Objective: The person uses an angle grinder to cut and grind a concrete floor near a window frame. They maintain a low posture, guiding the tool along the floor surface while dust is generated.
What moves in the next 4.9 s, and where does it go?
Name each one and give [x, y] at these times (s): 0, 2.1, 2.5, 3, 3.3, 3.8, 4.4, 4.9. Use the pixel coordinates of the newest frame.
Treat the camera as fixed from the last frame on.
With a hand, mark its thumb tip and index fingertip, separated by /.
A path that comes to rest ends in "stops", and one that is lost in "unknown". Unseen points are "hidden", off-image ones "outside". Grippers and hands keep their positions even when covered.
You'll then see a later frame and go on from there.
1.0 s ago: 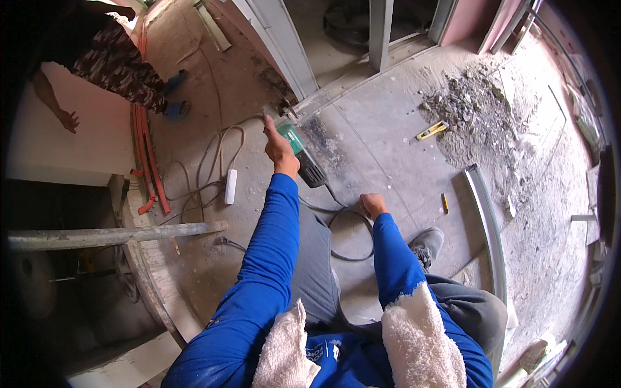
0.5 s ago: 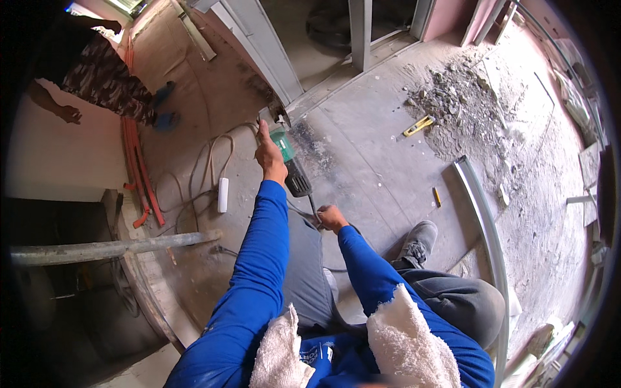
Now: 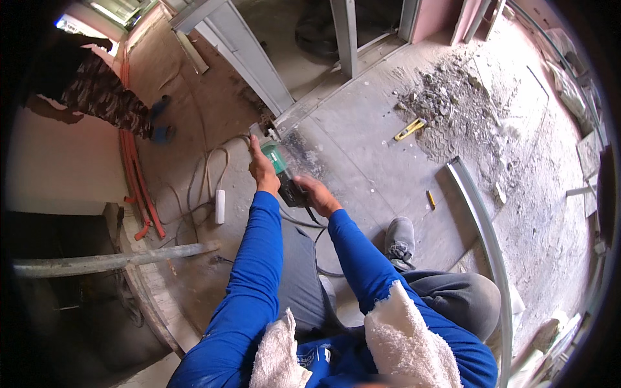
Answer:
green and black angle grinder: [278, 169] [301, 172] [300, 163] [296, 154] [296, 155] [297, 155] [295, 153] [293, 153]
left hand: [251, 134]/[257, 143] [278, 154]/[297, 159] [275, 145]/[292, 148] [273, 136]/[288, 140] [272, 137]/[286, 142] [275, 137]/[291, 143] [273, 135]/[289, 138] [269, 137]/[283, 140]
right hand: [296, 178]/[293, 181] [310, 198]/[320, 186] [306, 187]/[318, 177] [303, 178]/[315, 168] stops

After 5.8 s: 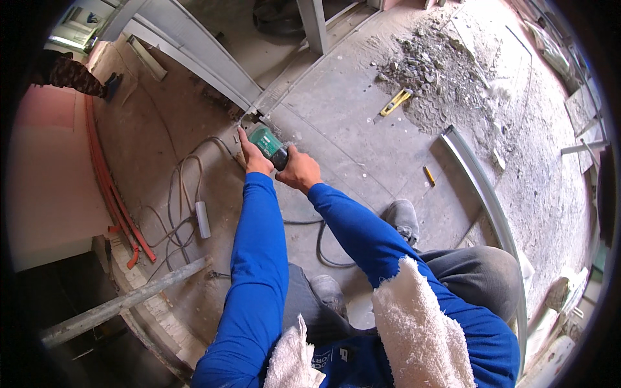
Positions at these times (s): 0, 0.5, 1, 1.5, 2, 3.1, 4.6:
green and black angle grinder: [269, 146] [269, 148] [275, 154] [275, 161] [277, 157] [286, 151] [287, 152]
left hand: [238, 128]/[254, 129] [239, 129]/[256, 131] [246, 138]/[265, 140] [248, 146]/[268, 146] [250, 142]/[272, 141] [256, 138]/[279, 135] [260, 138]/[284, 137]
right hand: [282, 174]/[291, 158] [282, 177]/[292, 161] [287, 182]/[298, 167] [289, 188]/[298, 173] [291, 183]/[300, 168] [293, 180]/[305, 163] [296, 182]/[308, 166]

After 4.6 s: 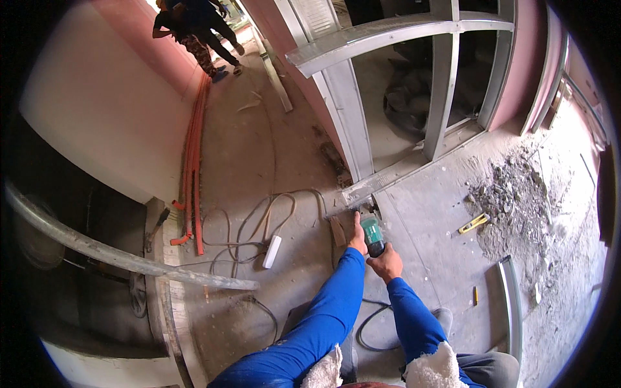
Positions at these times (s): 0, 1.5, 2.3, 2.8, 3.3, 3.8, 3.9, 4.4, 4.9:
green and black angle grinder: [372, 233] [360, 232] [362, 223] [365, 222] stops
left hand: [354, 211]/[373, 219] [342, 211]/[358, 216] [345, 201]/[358, 207] [369, 215]/[370, 219] [374, 223]/[371, 226] stops

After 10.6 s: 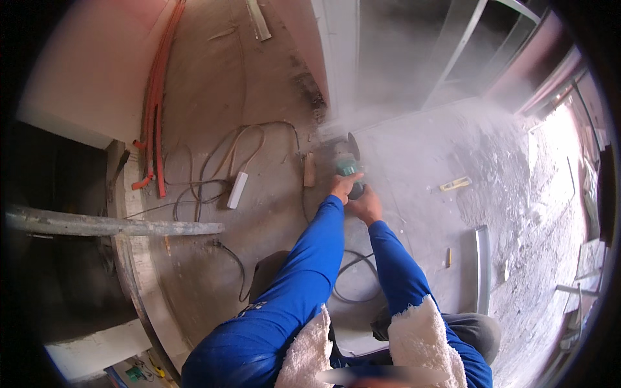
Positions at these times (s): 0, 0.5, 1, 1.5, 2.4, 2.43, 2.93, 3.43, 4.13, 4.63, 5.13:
green and black angle grinder: [347, 169] [349, 167] [349, 167] [348, 166] [347, 167] [347, 167] [349, 165] [332, 169] [346, 176] [340, 169] [343, 168]
left hand: [362, 172]/[354, 174] [364, 171]/[353, 175] [364, 171]/[354, 175] [363, 170]/[353, 174] [362, 172]/[355, 176] [362, 172]/[355, 176] [360, 168]/[353, 171] [348, 173]/[337, 174] [360, 181]/[348, 177] [352, 174]/[348, 173] [354, 173]/[350, 172]
right hand: [345, 198]/[362, 190] [344, 199]/[364, 189] [344, 198]/[363, 188] [346, 198]/[365, 185] [346, 200]/[362, 187] [346, 200]/[362, 187] [347, 197]/[360, 183] [331, 204]/[350, 192] [340, 212]/[360, 201] [337, 203]/[355, 193] [339, 200]/[357, 192]

